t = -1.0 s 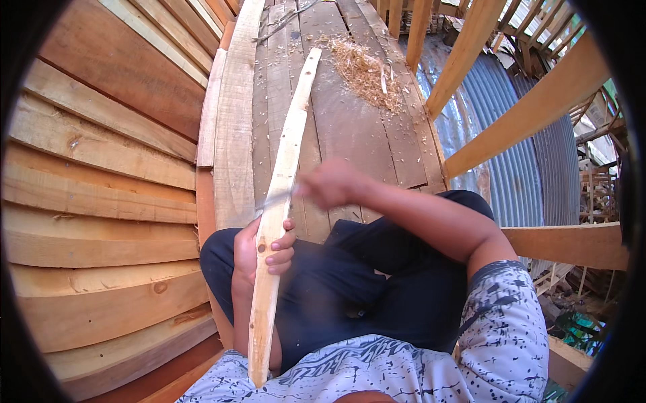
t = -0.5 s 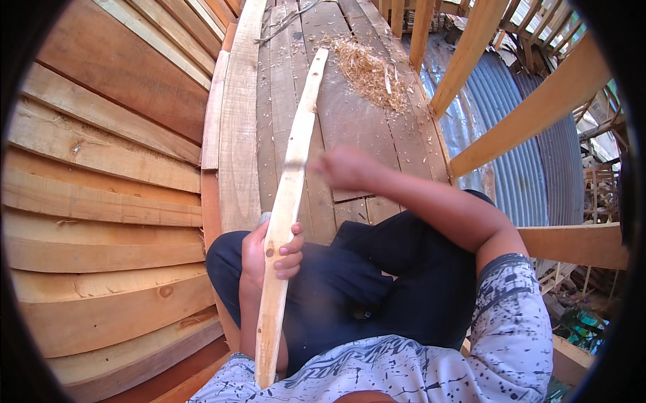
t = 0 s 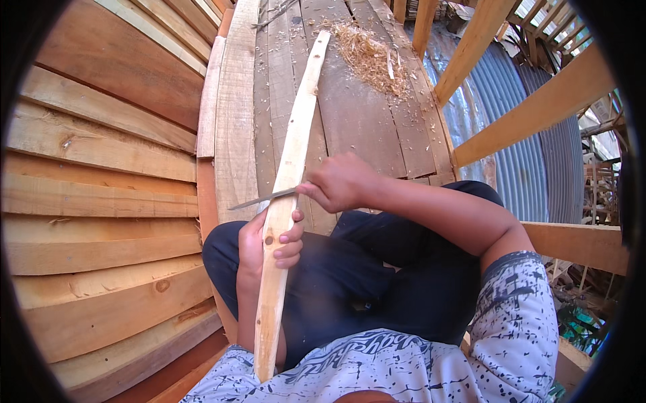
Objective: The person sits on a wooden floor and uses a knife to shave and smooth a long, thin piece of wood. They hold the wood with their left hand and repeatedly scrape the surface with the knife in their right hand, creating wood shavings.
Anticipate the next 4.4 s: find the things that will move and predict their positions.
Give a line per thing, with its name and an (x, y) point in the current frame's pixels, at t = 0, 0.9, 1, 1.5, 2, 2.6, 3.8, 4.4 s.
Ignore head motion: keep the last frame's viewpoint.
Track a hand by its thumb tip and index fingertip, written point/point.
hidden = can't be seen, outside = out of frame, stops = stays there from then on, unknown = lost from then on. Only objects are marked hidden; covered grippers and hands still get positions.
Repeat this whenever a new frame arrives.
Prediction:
long thin pale wooden stick: (288, 184) (295, 166) (300, 163) (304, 160) (309, 161) (298, 175) stops
knife: (278, 195) (296, 127) (301, 120) (327, 88) (324, 86) (306, 155) (293, 175) (312, 144)
left hand: (272, 203)/(294, 216) (261, 207)/(306, 223) (259, 211)/(302, 226) (286, 159)/(326, 170) (286, 185)/(313, 200) (284, 183)/(308, 199) (281, 186)/(306, 208) (276, 182)/(304, 204)
right hand: (302, 189)/(325, 189) (293, 169)/(307, 180) (296, 165)/(307, 176) (316, 121)/(328, 136) (314, 127)/(324, 138) (325, 158)/(343, 161) (316, 170)/(336, 168) (332, 120)/(345, 122)

